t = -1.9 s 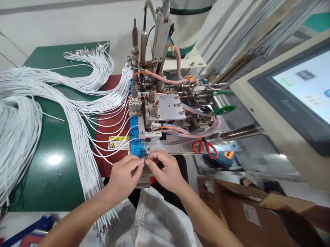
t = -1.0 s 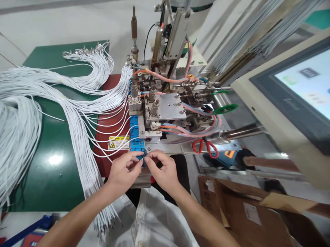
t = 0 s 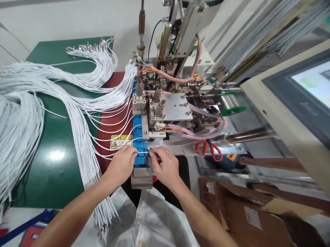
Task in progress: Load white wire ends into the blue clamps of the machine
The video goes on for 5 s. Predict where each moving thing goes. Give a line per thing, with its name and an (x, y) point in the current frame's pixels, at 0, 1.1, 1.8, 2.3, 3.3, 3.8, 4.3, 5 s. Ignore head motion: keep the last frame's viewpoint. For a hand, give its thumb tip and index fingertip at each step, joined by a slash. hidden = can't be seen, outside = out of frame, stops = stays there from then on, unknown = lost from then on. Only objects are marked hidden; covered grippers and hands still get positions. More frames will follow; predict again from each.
white cable: (141, 152) (138, 138) stops
white cable: hidden hidden hidden (138, 203) (148, 169) (148, 164) (149, 159) (144, 163)
bundle of white cables: (81, 129) (81, 129) (80, 138) (76, 140) (84, 129) stops
left hand: (135, 152)/(139, 154) (130, 165)/(137, 159) (95, 148)/(77, 135) (94, 156)/(91, 143) (139, 171)/(147, 166) unknown
right hand: (153, 154)/(151, 156) (164, 148)/(160, 154) (119, 208)/(115, 182) (129, 202)/(127, 193) (155, 171)/(151, 168) (151, 166)/(148, 166) (163, 159)/(157, 159) (151, 162)/(150, 166)

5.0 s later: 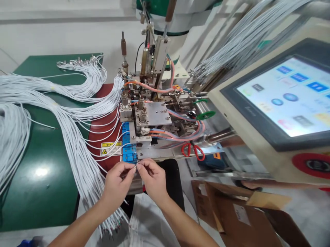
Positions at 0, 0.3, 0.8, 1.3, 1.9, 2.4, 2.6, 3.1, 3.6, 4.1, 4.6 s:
white cable: (133, 167) (132, 168) (133, 168) (133, 168) (131, 166) (132, 165) (133, 163) (131, 157) stops
left hand: (133, 169)/(135, 169) (133, 169)/(133, 171) (133, 169)/(134, 170) (132, 170)/(133, 171) (131, 168)/(132, 168) (134, 167)/(134, 164) (132, 166)/(134, 160) (125, 159)/(129, 159) stops
right hand: (139, 165)/(137, 169) (137, 165)/(137, 170) (140, 167)/(138, 170) (138, 169)/(138, 173) (139, 165)/(138, 173) (138, 164)/(137, 168) (141, 162)/(140, 166) (141, 157)/(140, 161) (141, 153)/(140, 158) (140, 154)/(138, 156) (142, 153)/(141, 159)

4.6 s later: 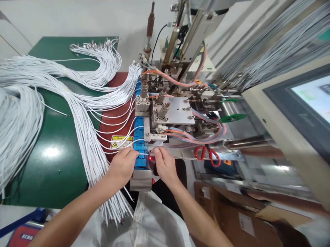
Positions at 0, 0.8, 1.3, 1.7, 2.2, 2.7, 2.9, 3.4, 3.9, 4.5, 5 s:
white cable: (142, 154) (142, 140) stops
white cable: hidden hidden (154, 169) (153, 163) (149, 163) (148, 164) (148, 164) (146, 165) (147, 162) (143, 155) (142, 154)
left hand: (134, 155)/(139, 156) (119, 189)/(118, 191) (142, 169)/(145, 165) (148, 168)/(155, 163) (147, 164)/(149, 165) (146, 166)/(147, 166) (145, 166)/(146, 167) (143, 167)/(144, 170) (144, 165)/(146, 158) (135, 154)/(139, 155) (134, 155)/(139, 156)
right hand: (154, 150)/(152, 157) (168, 151)/(162, 158) (166, 169)/(160, 169) (161, 162)/(158, 161) (154, 163)/(153, 166) (154, 163)/(152, 167) (153, 164)/(152, 168) (152, 163)/(151, 170) (152, 161)/(150, 164) (153, 155)/(151, 158) (152, 150)/(151, 157)

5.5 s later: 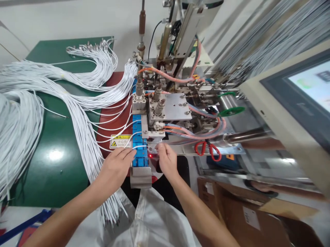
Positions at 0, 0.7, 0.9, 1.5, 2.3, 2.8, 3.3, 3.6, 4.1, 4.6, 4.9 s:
white cable: (139, 147) (139, 137) stops
white cable: hidden hidden (143, 180) (150, 159) (148, 159) (146, 161) (144, 161) (143, 159) (144, 157) (142, 151) (142, 151)
left hand: (130, 160)/(137, 154) (120, 186)/(115, 191) (131, 177)/(130, 181) (147, 162)/(151, 161) (145, 161)/(148, 161) (144, 163)/(146, 163) (141, 162)/(143, 165) (142, 161)/(142, 158) (138, 160)/(143, 154) (133, 153)/(139, 153) (134, 153)/(139, 153)
right hand: (160, 144)/(156, 151) (171, 150)/(165, 159) (173, 155)/(163, 161) (159, 159)/(157, 161) (154, 160)/(151, 161) (152, 160)/(151, 165) (150, 159)/(149, 166) (149, 159)/(146, 161) (153, 157)/(150, 159) (152, 152)/(150, 155) (150, 148)/(151, 156)

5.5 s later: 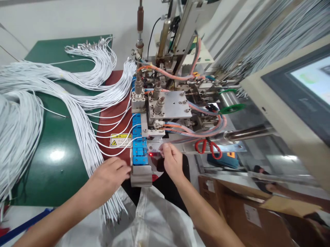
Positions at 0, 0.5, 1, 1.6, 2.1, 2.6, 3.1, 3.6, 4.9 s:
white cable: hidden (153, 166) (151, 160) (148, 157) (148, 158) (147, 158) (146, 159) (144, 159) (141, 150)
left hand: (127, 174)/(130, 171) (132, 169)/(133, 171) (152, 162)/(154, 166) (147, 159)/(152, 159) (147, 160)/(148, 161) (145, 160)/(147, 161) (144, 161)/(148, 161) (142, 158)/(141, 159) (134, 152)/(138, 153)
right hand: (165, 144)/(160, 152) (170, 153)/(159, 159) (161, 157)/(155, 161) (162, 154)/(157, 157) (154, 157)/(153, 160) (152, 156)/(151, 159) (153, 158)/(152, 162) (150, 159)/(149, 165) (151, 149)/(151, 154)

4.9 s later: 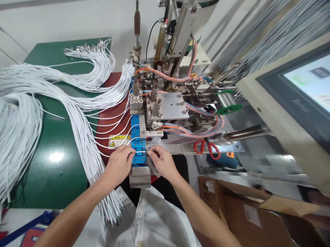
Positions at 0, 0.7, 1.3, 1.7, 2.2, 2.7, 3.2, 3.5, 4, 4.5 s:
white cable: (140, 152) (138, 146) (137, 138) stops
white cable: hidden hidden hidden (148, 162) (146, 160) (142, 161) (142, 165) (141, 160) (141, 158) (140, 152)
left hand: (132, 153)/(136, 155) (129, 161)/(135, 155) (118, 190)/(112, 196) (136, 167)/(140, 165) (145, 162)/(149, 161) (142, 162)/(143, 162) (141, 167)/(145, 170) (141, 161)/(142, 162) (143, 160)/(143, 156) (132, 154)/(137, 154)
right hand: (149, 150)/(150, 155) (160, 143)/(156, 151) (165, 147)/(161, 157) (164, 162)/(156, 162) (155, 161)/(151, 161) (148, 160)/(146, 163) (148, 163)/(147, 168) (148, 158)/(147, 165) (148, 157)/(147, 161) (151, 152)/(149, 155)

